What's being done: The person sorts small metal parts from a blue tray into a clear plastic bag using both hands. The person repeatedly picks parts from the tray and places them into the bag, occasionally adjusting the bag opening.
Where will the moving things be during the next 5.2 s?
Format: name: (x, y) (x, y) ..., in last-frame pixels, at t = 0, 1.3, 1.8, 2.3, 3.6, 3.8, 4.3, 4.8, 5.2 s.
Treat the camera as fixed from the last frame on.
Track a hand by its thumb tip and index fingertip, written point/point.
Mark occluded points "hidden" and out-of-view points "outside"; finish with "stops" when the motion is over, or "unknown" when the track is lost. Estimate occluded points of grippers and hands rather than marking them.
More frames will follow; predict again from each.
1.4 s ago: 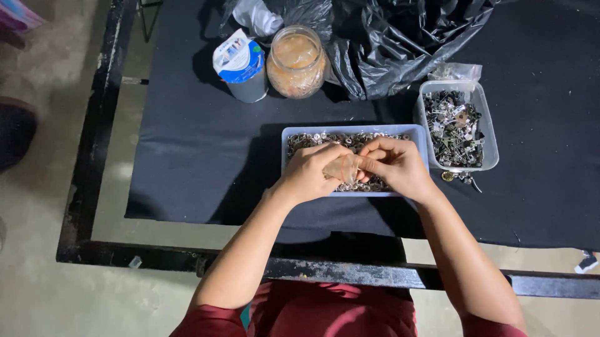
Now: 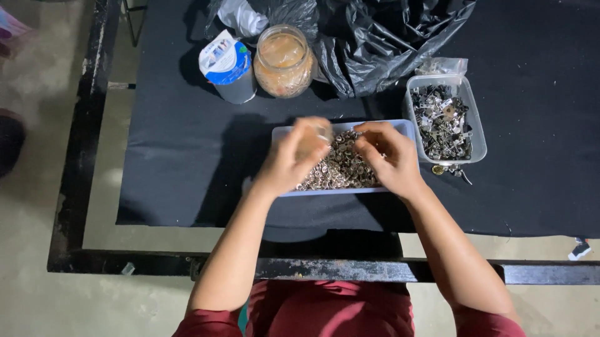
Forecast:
small clear plastic bag: (314, 139) (292, 126) (325, 148) (318, 139) (331, 154) (326, 151) (302, 128) (287, 123) (289, 124)
small silver metal part: hidden hidden (350, 145) (339, 148) (346, 153) hidden hidden hidden hidden
left hand: (328, 151)/(327, 128) (299, 130)/(305, 119) (335, 158)/(334, 136) (329, 151)/(326, 135) (343, 167)/(338, 145) (340, 163)/(337, 144) (310, 134)/(316, 123) (286, 122)/(306, 119) (291, 124)/(307, 122)
right hand: (359, 142)/(354, 128) (326, 162)/(322, 156) (352, 148)/(354, 143) (340, 151)/(341, 142) (345, 153)/(345, 152) (344, 150)/(338, 151) (322, 180)/(318, 174) (304, 182)/(304, 169) (328, 164)/(328, 159)

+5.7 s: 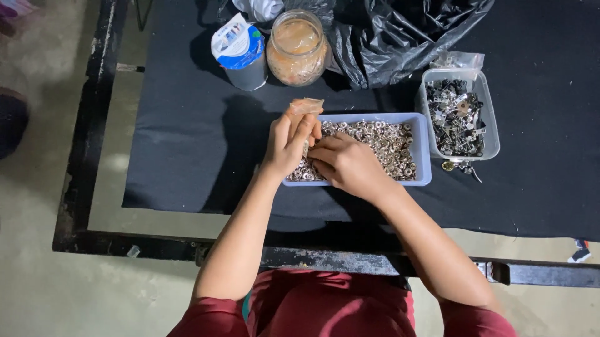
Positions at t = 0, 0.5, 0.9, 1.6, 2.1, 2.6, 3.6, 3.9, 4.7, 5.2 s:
small clear plastic bag: (306, 112) (319, 121) (332, 133) (335, 146) (334, 134) (336, 135) (337, 144) (336, 145) (335, 134) (336, 135)
small silver metal part: hidden (344, 149) (360, 140) (347, 142) hidden hidden hidden hidden hidden hidden
left hand: (310, 115)/(322, 109) (330, 132)/(323, 114) (347, 146)/(339, 129) (349, 159)/(338, 148) (345, 149)/(335, 138) (344, 150)/(335, 143) (349, 158)/(338, 144) (351, 161)/(340, 145) (346, 147)/(335, 136) (347, 147)/(335, 140)
right hand: (315, 163)/(312, 157) (347, 156)/(343, 148) (362, 145)/(361, 141) (350, 142)/(348, 146) (349, 162)/(344, 149) (361, 152)/(355, 144) (354, 144)/(358, 127) (350, 145)/(357, 122) (342, 163)/(339, 159) (357, 172)/(353, 147)

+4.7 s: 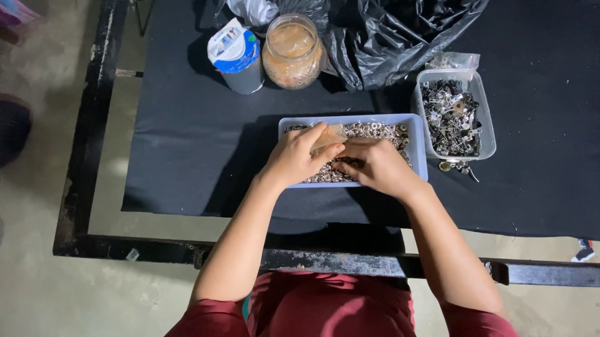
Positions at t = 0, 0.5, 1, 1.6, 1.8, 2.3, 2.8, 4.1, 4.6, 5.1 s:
small silver metal part: hidden hidden (348, 151) (355, 149) (351, 146) (349, 140) (344, 139) hidden hidden hidden
left hand: (341, 149)/(331, 138) (342, 149)/(330, 142) (343, 151)/(329, 140) (343, 150)/(328, 141) (344, 150)/(330, 143) (344, 157)/(335, 147) (344, 156)/(336, 143) (336, 136)/(326, 131) stops
right hand: (338, 164)/(335, 160) (352, 174)/(349, 149) (350, 157)/(345, 152) (355, 156)/(356, 147) (355, 151)/(351, 143) (350, 141)/(352, 136) (354, 137)/(349, 137) (343, 150)/(339, 144) (343, 155)/(340, 146) (359, 152)/(357, 145)

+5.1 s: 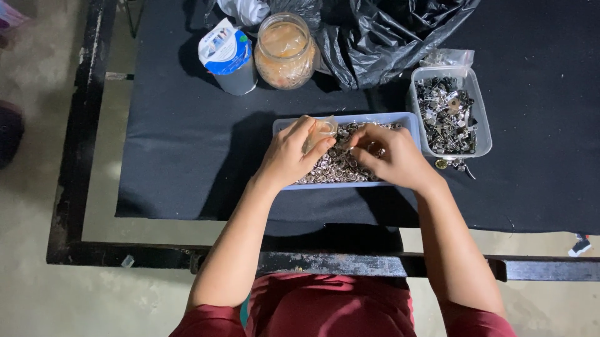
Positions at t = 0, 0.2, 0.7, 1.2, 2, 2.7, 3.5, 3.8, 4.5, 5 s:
small clear plastic bag: (322, 130) (322, 132) (327, 143) (320, 129) (322, 134) (323, 136) (324, 136) (327, 144) (323, 139) (394, 127)
left hand: (332, 141)/(326, 132) (332, 141)/(325, 133) (340, 155)/(331, 137) (331, 142)/(324, 130) (334, 145)/(323, 131) (335, 148)/(327, 136) (336, 149)/(327, 136) (339, 156)/(329, 139) (342, 150)/(336, 130) (355, 145)/(356, 134)
right hand: (354, 153)/(352, 146) (353, 146)/(350, 141) (350, 142)/(348, 137) (349, 135)/(345, 131) (337, 156)/(338, 149) (335, 160)/(339, 150) (347, 154)/(350, 148) (352, 139)/(355, 136) (347, 158)/(349, 128) (387, 142)/(386, 121)

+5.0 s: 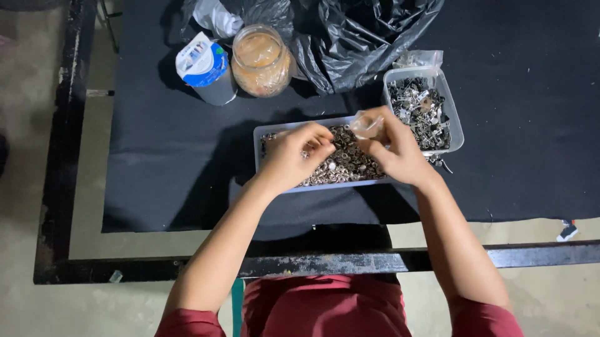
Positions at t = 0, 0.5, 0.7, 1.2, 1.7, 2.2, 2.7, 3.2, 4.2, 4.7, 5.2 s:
small clear plastic bag: (367, 127) (384, 137) (379, 136) (332, 143) (331, 150) (329, 151) (328, 150) (329, 152) (389, 135) (388, 138) (345, 151)
left hand: (331, 147)/(330, 136) (365, 166)/(361, 159) (354, 170)/(354, 161) (309, 160)/(308, 151) (308, 159)/(308, 158) (304, 154)/(310, 152) (309, 150)/(319, 142) (318, 154)/(323, 141) (368, 179)/(369, 167) (377, 169)/(366, 164) (316, 167)/(309, 171)
right hand: (362, 142)/(359, 122) (367, 138)/(372, 129) (365, 140)/(369, 131) (327, 163)/(330, 137) (326, 159)/(338, 157) (328, 162)/(343, 155) (328, 164)/(341, 155) (327, 168)/(339, 156) (382, 141)/(381, 136) (383, 143)/(380, 138) (338, 157)/(341, 154)

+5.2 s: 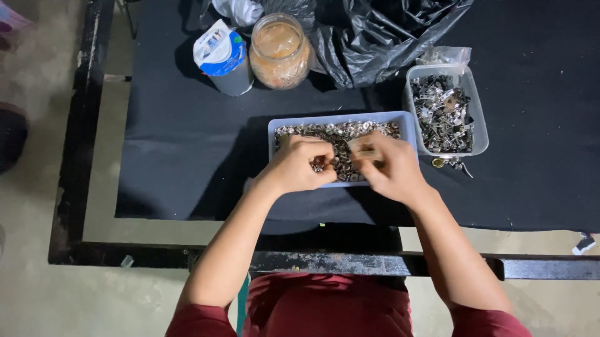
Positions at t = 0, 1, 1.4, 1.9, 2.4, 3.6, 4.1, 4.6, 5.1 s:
small clear plastic bag: (363, 150) (354, 149) (348, 154) (351, 159) (407, 128) (352, 162) (352, 161) (352, 155) (373, 145)
left hand: (331, 165)/(324, 169) (334, 161)/(336, 159) (333, 152)/(337, 147) (339, 154)/(347, 153) (355, 162)/(349, 144) (329, 152)/(332, 151) (329, 155)/(334, 155) (339, 151)/(341, 150) (337, 140)/(340, 132)
right hand: (355, 156)/(359, 153) (344, 160)/(360, 161) (343, 169)/(357, 160) (340, 170)/(354, 163) (401, 137)/(395, 132) (349, 177)/(348, 154) (345, 178)/(348, 156) (346, 171)/(350, 153) (375, 151)/(360, 136)

